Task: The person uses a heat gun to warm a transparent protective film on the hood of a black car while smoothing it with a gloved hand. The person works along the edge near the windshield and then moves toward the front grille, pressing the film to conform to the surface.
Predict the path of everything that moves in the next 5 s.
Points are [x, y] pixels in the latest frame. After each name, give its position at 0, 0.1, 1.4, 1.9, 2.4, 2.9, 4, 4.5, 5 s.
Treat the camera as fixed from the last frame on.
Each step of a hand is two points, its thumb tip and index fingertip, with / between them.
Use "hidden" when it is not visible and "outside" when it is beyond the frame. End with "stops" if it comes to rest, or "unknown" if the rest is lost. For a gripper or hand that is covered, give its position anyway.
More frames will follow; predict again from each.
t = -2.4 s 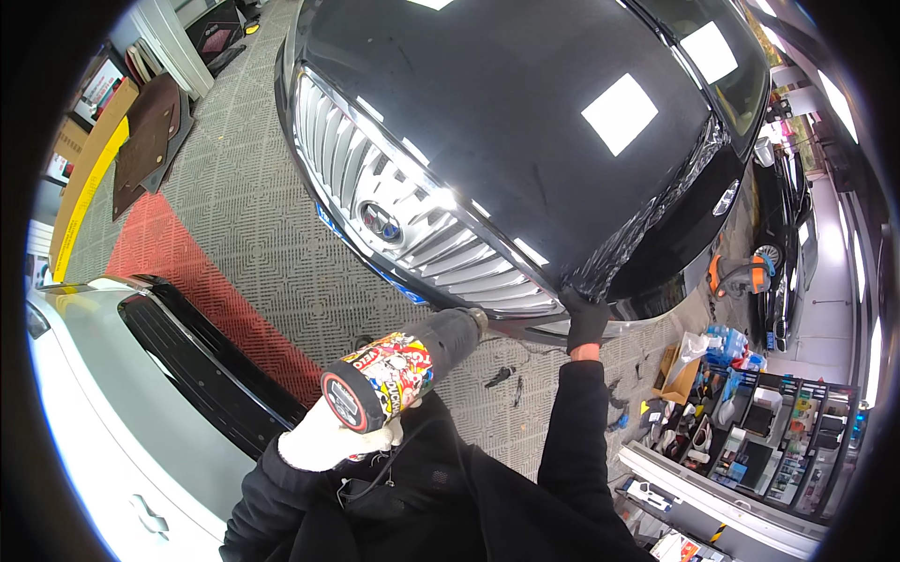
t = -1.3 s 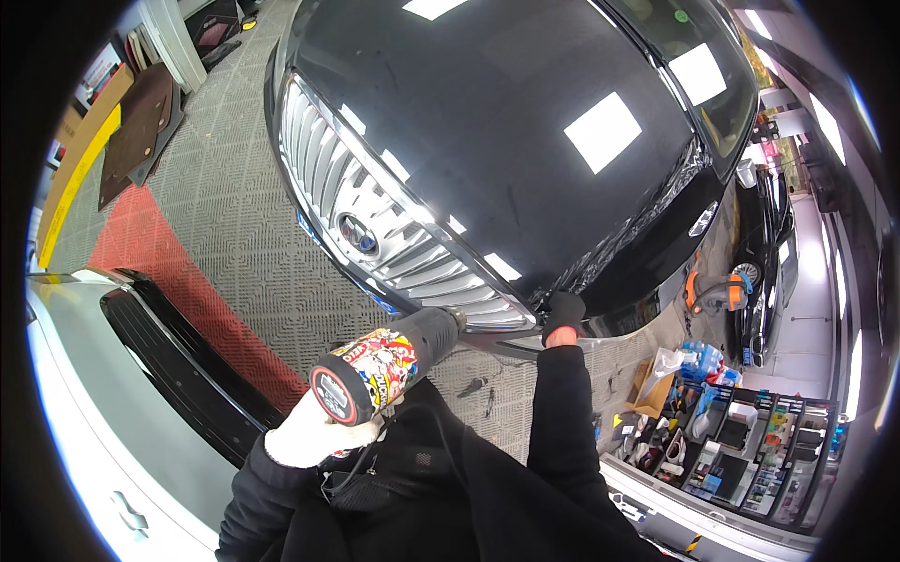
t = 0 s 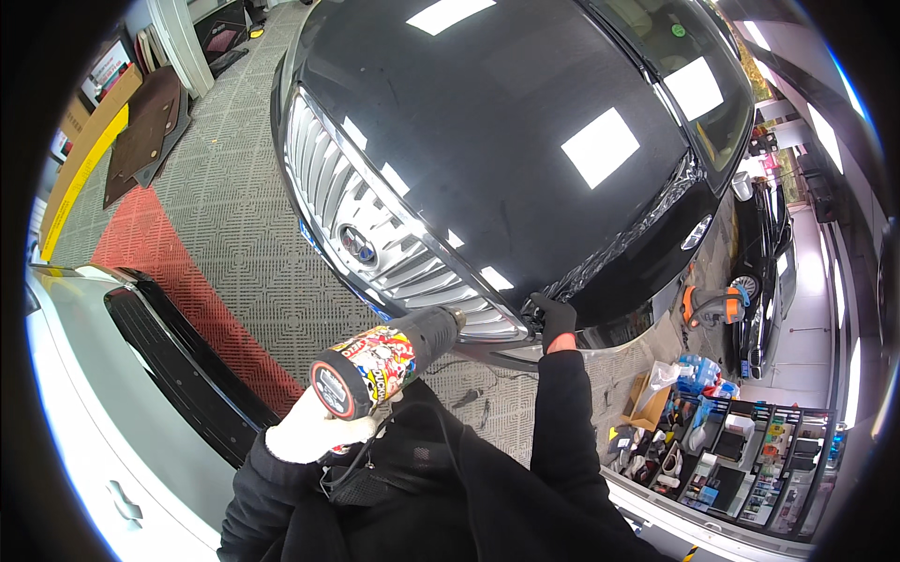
sticker-covered heat gun: [384, 358] [384, 358] [386, 343] [390, 334] [396, 331] [398, 326] [385, 328] [377, 343] [380, 351]
left hand: [377, 432]/[387, 375] [377, 431]/[385, 369] [381, 412]/[390, 369] [383, 407]/[389, 344] [389, 404]/[394, 342] [391, 397]/[403, 348] [374, 402]/[385, 344] [368, 417]/[380, 356] [373, 426]/[385, 372]
right hand: [534, 293]/[537, 295] [536, 293]/[538, 294] [542, 305]/[533, 305] [556, 291]/[555, 287] [559, 286]/[557, 287] [562, 292]/[559, 287] [535, 309]/[533, 304] [536, 313]/[537, 299] [538, 304]/[537, 295]

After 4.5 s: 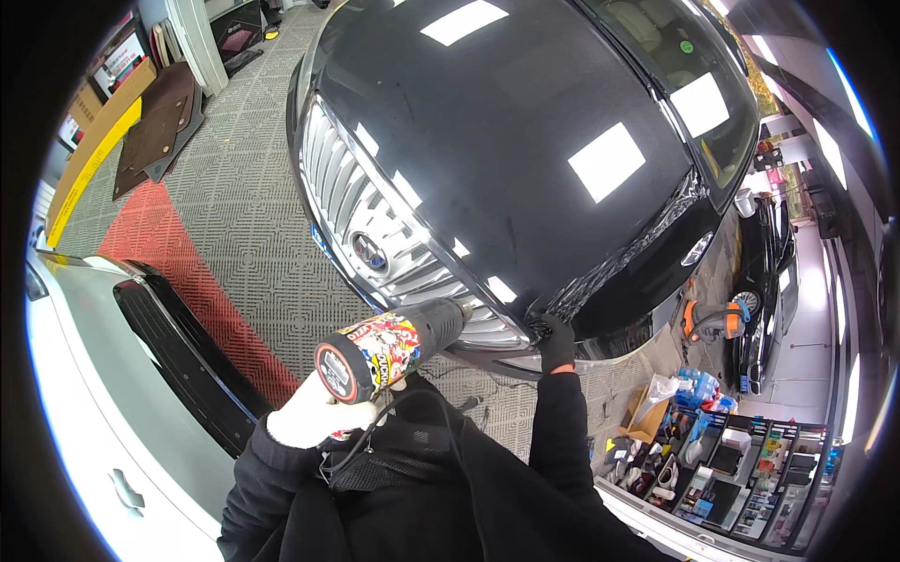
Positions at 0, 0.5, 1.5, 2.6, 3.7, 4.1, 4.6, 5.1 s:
sticker-covered heat gun: [388, 347] [392, 355] [390, 361] [389, 368] [384, 351] [378, 350] [373, 345] [372, 343]
left hand: [379, 416]/[391, 359] [383, 424]/[394, 374] [371, 427]/[390, 373] [374, 432]/[388, 380] [375, 415]/[387, 382] [362, 418]/[382, 366] [358, 410]/[375, 378] [354, 406]/[370, 364]
right hand: [538, 324]/[539, 310] [540, 315]/[540, 306] [531, 314]/[533, 309] [524, 319]/[532, 315] [523, 314]/[533, 308] [532, 318]/[539, 318] [522, 315]/[533, 311] [520, 321]/[530, 311]

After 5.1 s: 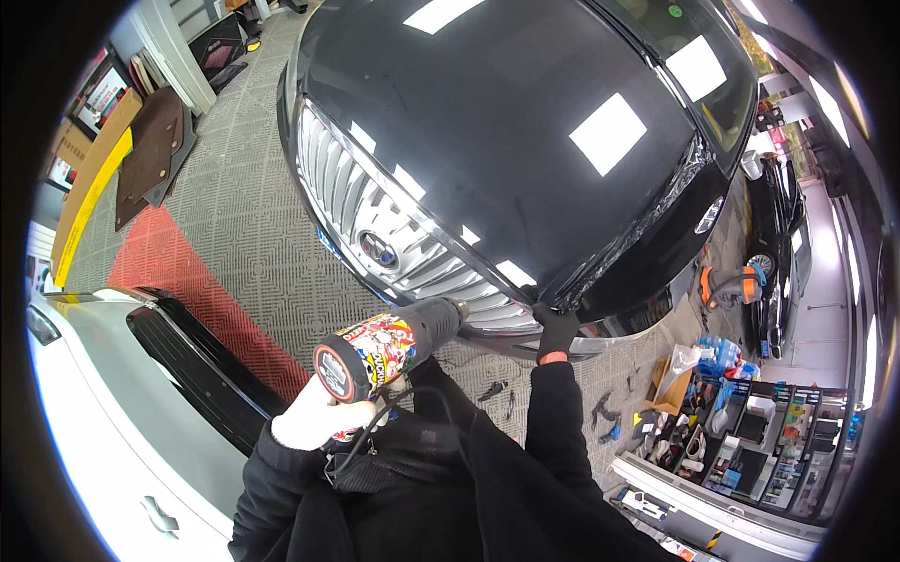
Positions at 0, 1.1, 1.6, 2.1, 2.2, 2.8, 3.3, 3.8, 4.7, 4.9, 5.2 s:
sticker-covered heat gun: [387, 344] [395, 343] [393, 342] [392, 338] [393, 337] [406, 334] [404, 332] [397, 325] [393, 330] [397, 331] [397, 336]
left hand: [374, 410]/[388, 365] [384, 407]/[396, 361] [383, 404]/[391, 356] [385, 402]/[393, 356] [386, 402]/[394, 355] [400, 399]/[404, 351] [395, 401]/[404, 354] [389, 393]/[396, 337] [384, 399]/[395, 353] [386, 398]/[396, 353] [386, 399]/[397, 363]
right hand: [537, 303]/[546, 293] [542, 308]/[548, 288] [549, 295]/[554, 288] [551, 300]/[561, 287] [557, 298]/[558, 284] [561, 275]/[561, 271] [565, 282]/[561, 274] [568, 286]/[561, 277] [556, 289]/[554, 282] [544, 298]/[547, 286] [543, 294]/[545, 284]

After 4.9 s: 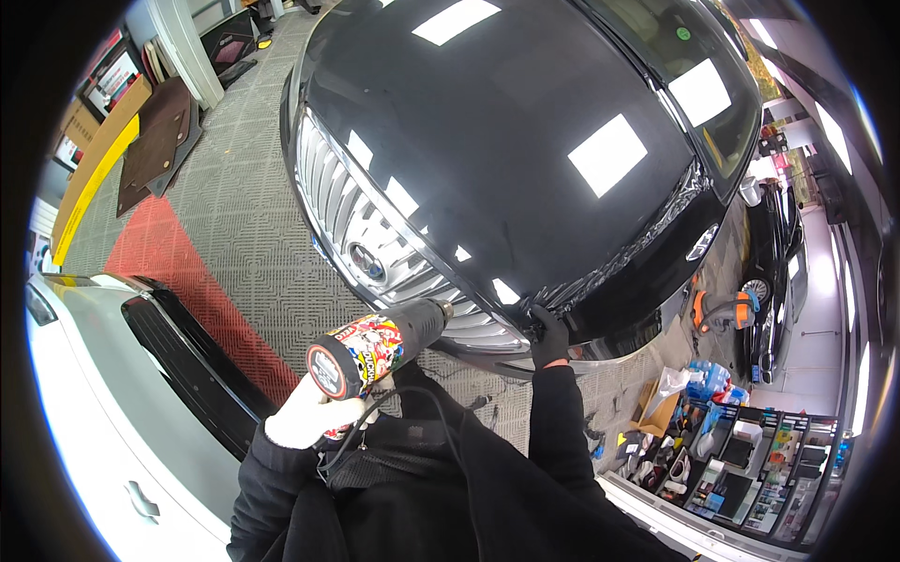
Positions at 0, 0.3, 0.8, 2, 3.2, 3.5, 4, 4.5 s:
sticker-covered heat gun: [377, 344] [376, 349] [371, 359] [385, 388] [382, 388] [376, 388] [379, 387] [380, 382]
left hand: [362, 407]/[376, 365] [362, 408]/[376, 374] [357, 418]/[371, 379] [358, 445]/[375, 411] [363, 443]/[371, 398] stops
right hand: [529, 318]/[532, 305] [528, 313]/[531, 304] [530, 310]/[536, 297] [528, 315]/[528, 307] [521, 319]/[530, 311] [520, 316]/[540, 314] [519, 320]/[532, 324] [520, 322]/[524, 315]

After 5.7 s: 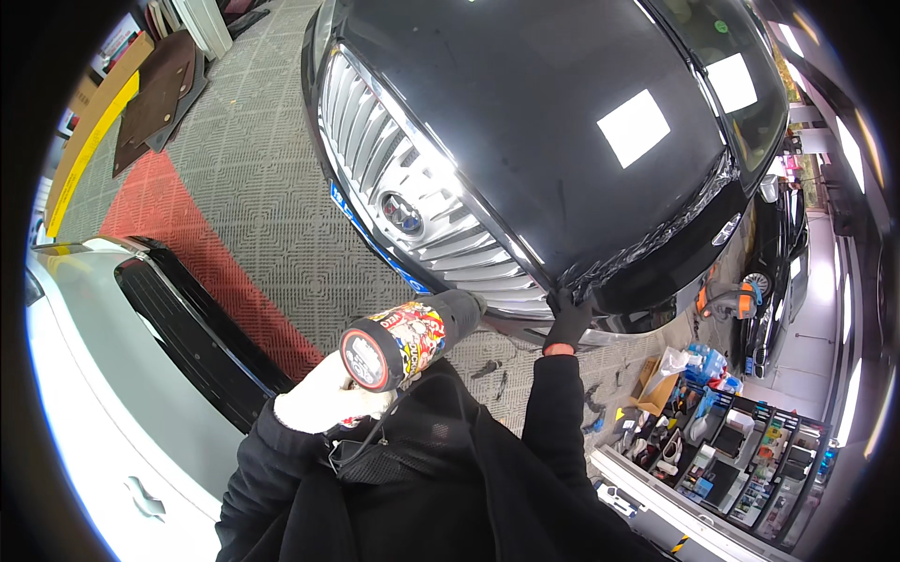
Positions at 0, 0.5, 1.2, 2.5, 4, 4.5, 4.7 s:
left hand: [390, 400]/[397, 371] [389, 398]/[400, 367] [386, 391]/[399, 358] [386, 391]/[400, 357] [385, 403]/[398, 343] [367, 358]/[394, 349] [369, 361]/[394, 348]
right hand: [562, 288]/[576, 278] [563, 290]/[567, 284] [551, 293]/[570, 282] [550, 288]/[556, 286] [564, 288]/[567, 285] stops

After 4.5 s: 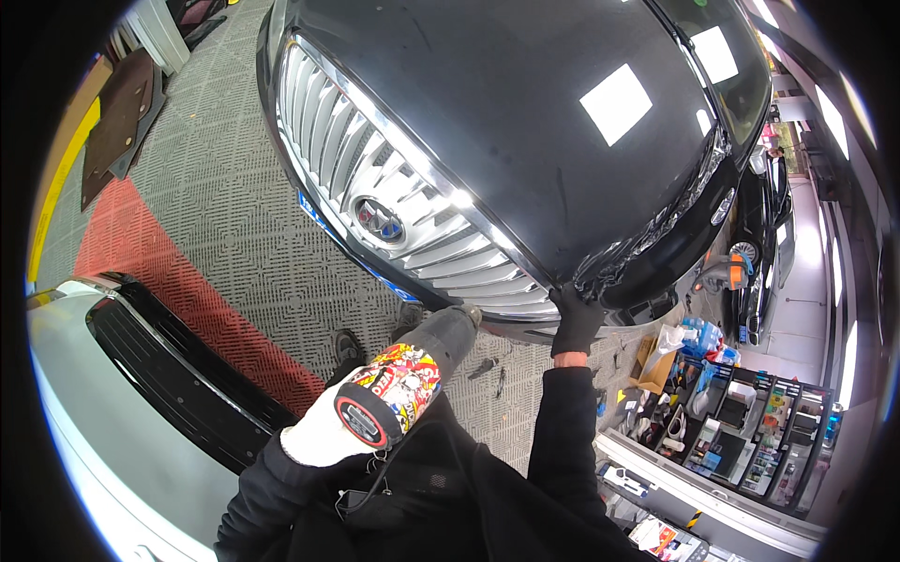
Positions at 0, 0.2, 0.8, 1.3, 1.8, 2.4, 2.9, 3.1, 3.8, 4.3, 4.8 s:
sticker-covered heat gun: [406, 377] [406, 376] [403, 367] [394, 321] [422, 280] [481, 204] [493, 168] [513, 158] [520, 160] [523, 157] [527, 150]
left hand: [361, 388]/[390, 372] [364, 392]/[390, 372] [377, 437]/[382, 367] [373, 384]/[398, 338] [422, 358]/[407, 299] [450, 263]/[457, 222] [434, 212]/[475, 182] [477, 205]/[489, 186] [483, 188]/[489, 158] [476, 186]/[496, 166] [484, 177]/[494, 166]
right hand: [566, 284]/[569, 280] [568, 284]/[570, 280] [574, 294]/[572, 290] [571, 270]/[571, 267] [559, 281]/[555, 283] [566, 288]/[558, 284] [568, 274]/[567, 275] [566, 274]/[558, 273] [616, 252]/[588, 246] stops

